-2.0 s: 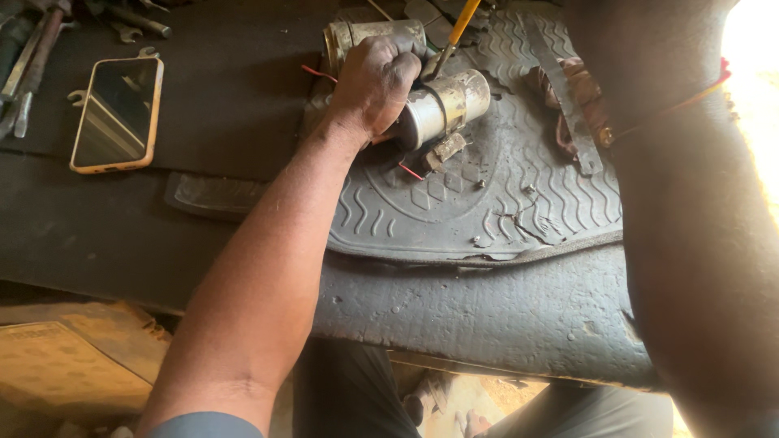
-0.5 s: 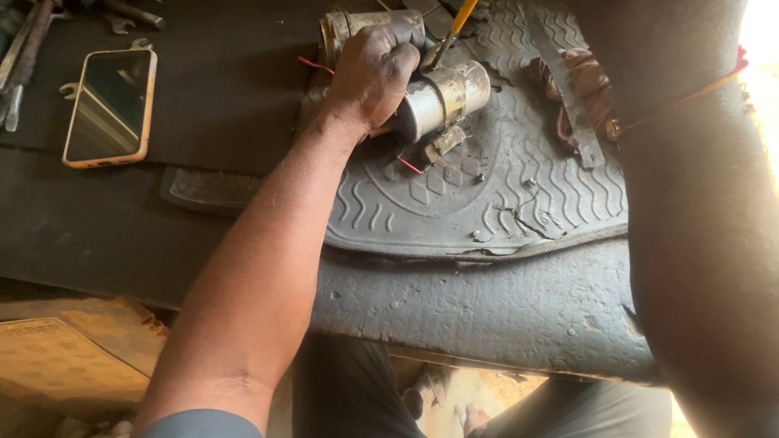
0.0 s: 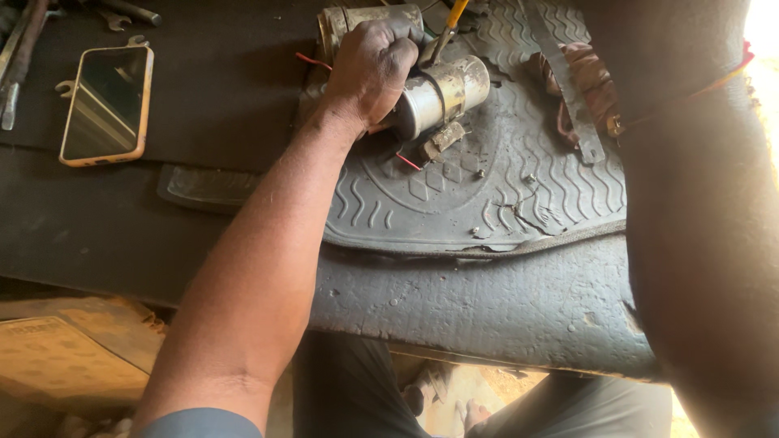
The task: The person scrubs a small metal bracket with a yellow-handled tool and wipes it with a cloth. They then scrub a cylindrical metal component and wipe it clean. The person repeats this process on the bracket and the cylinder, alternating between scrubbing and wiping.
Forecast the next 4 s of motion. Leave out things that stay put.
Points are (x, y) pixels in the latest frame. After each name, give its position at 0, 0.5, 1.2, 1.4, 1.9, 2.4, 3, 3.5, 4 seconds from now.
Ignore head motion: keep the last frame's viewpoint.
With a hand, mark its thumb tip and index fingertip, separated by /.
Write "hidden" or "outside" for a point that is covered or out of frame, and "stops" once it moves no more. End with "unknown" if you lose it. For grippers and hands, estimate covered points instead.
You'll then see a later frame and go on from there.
yellow and green screwdriver: hidden (527, 23) (533, 115) stops
smooth silver metal cylinder with wires: (443, 95) (455, 95) (452, 89) (450, 73) (475, 95) (475, 97) (474, 125) (425, 68) (415, 79)
brass-coloured metal clamp bracket: (449, 88) (458, 88) (445, 83) (445, 80) (479, 84) (487, 77) (493, 122) (591, 68) (517, 99)
left hand: (406, 45)/(419, 49) (451, 62)/(434, 52) (434, 38)/(438, 41) (415, 27)/(423, 32) (441, 44)/(453, 53) (499, 108)/(451, 52) (448, 146)/(469, 64) (410, 106)/(400, 1) (417, 52)/outside

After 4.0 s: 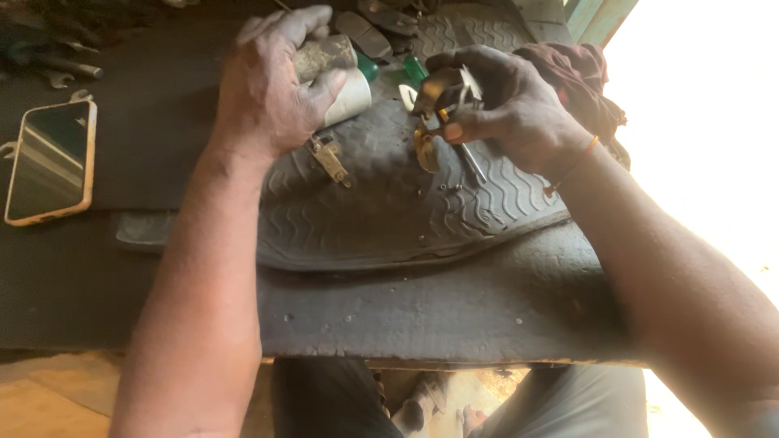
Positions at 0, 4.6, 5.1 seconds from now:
smooth silver metal cylinder with wires: (341, 100) (349, 123) (349, 123)
right hand: (449, 129)/(429, 63) (423, 193)/(421, 182) (421, 189)/(415, 180)

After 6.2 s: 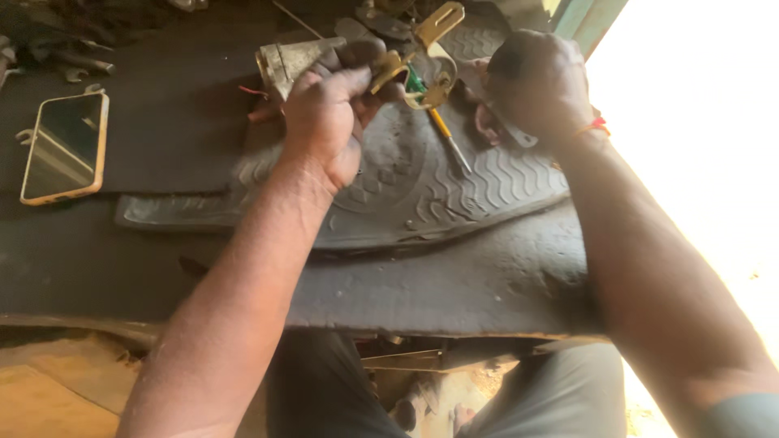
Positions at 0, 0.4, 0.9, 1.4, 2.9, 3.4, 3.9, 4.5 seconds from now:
brass-coloured metal clamp bracket: (422, 71) (436, 132) (424, 115) (427, 116) (407, 75) (414, 78) (434, 133) (434, 144)
maroon cloth rag: (487, 103) (487, 103) (571, 70) (565, 87) (458, 126) (457, 133) (460, 137) (464, 141)
left hand: (365, 68)/(374, 48) (392, 131)/(408, 116) (382, 86)/(386, 105) (409, 78)/(389, 108) (417, 85)/(414, 71) (437, 131)/(422, 72) (455, 163)/(439, 88) (451, 169)/(448, 111)
right hand: (485, 74)/(497, 78) (515, 77)/(520, 81) (485, 90)/(485, 60) (485, 52)/(475, 47) (448, 86)/(443, 83) (438, 71)/(438, 66) unknown

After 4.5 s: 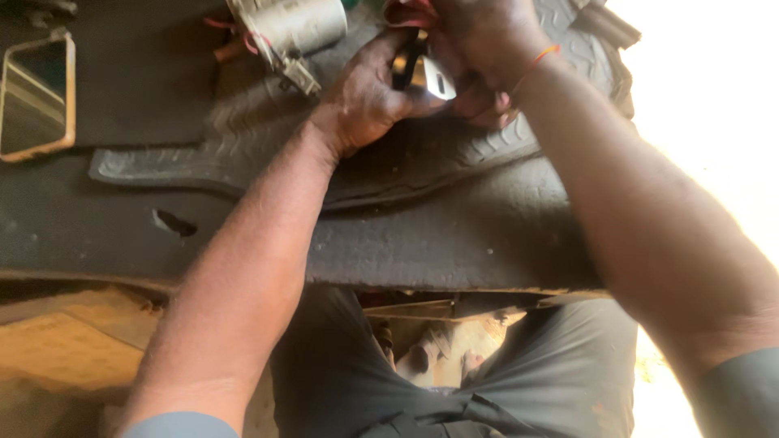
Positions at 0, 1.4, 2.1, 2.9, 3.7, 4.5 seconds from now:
brass-coloured metal clamp bracket: (425, 73) (368, 3) (382, 0) (410, 14) (404, 0) (414, 29)
maroon cloth rag: (469, 73) (463, 14) (471, 20) outside outside outside
left hand: (444, 102)/(441, 30) outside outside (420, 14)/(409, 30) outside/(408, 20) (429, 52)/(383, 23)
right hand: outside/(433, 13) outside outside (432, 43)/(422, 9) (445, 39)/(458, 15) (448, 30)/(473, 19)

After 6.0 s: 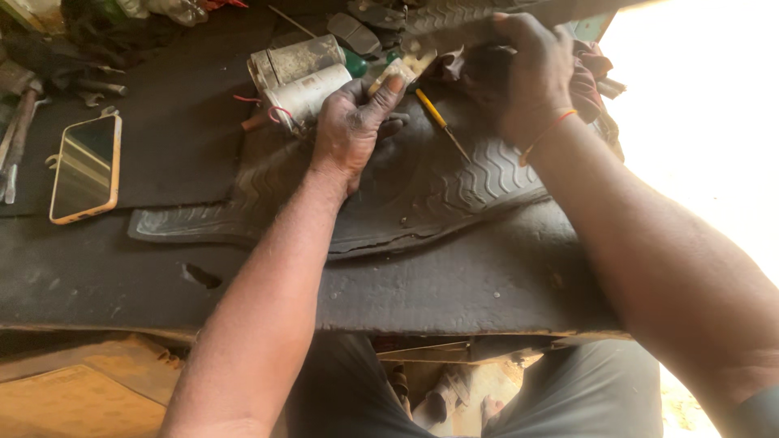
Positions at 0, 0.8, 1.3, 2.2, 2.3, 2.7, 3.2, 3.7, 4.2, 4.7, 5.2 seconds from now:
brass-coloured metal clamp bracket: (399, 73) (404, 87) (397, 80) (408, 85) (409, 87) (402, 84) (417, 87) (416, 95) stops
long flat steel blade: (517, 17) (496, 30) (501, 33) (446, 86) (446, 87) (447, 90) (447, 98) (438, 100) (431, 99) (424, 91) (431, 91)
left hand: (400, 84)/(403, 88) (424, 103)/(399, 104) (418, 101)/(403, 92) (419, 95)/(401, 83) (421, 96)/(401, 83) (416, 89)/(399, 78) (434, 109)/(412, 96) (420, 107)/(404, 109) (421, 102)/(398, 109) (421, 105)/(406, 105) (421, 104)/(399, 114)
right hand: (499, 24)/(504, 18) (467, 31)/(480, 17) (444, 46)/(449, 32) (474, 63)/(478, 34) (487, 43)/(497, 35) (442, 87)/(432, 63) (470, 126)/(454, 96) (462, 124)/(447, 98) (458, 124)/(442, 99) (452, 121)/(436, 95) (454, 118)/(440, 91)

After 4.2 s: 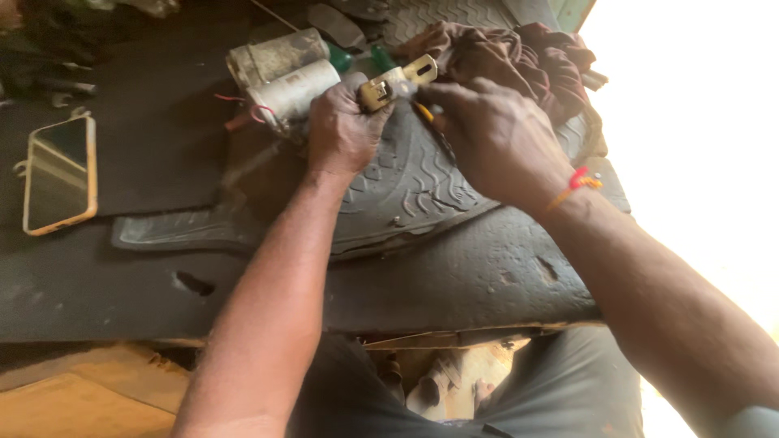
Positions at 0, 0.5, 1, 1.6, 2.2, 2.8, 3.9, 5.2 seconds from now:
brass-coloured metal clamp bracket: (394, 84) (394, 86) (397, 87) (392, 85) (391, 81) (391, 83) (390, 81) (380, 75)
long flat steel blade: (414, 91) (406, 84) (413, 83) (410, 83) (403, 87) (398, 89) (403, 87) (395, 85)
left hand: (402, 94)/(379, 101) (403, 96)/(387, 97) (403, 96)/(380, 107) (396, 98)/(384, 99) (394, 93)/(379, 96) (397, 91)/(380, 98) (393, 92)/(383, 98) (399, 90)/(391, 86)
right hand: (442, 117)/(424, 91) (436, 113)/(419, 87) (438, 111)/(423, 83) (439, 109)/(423, 83) (427, 118)/(413, 89) (420, 113)/(404, 86) (429, 112)/(416, 86) (419, 114)/(406, 80)

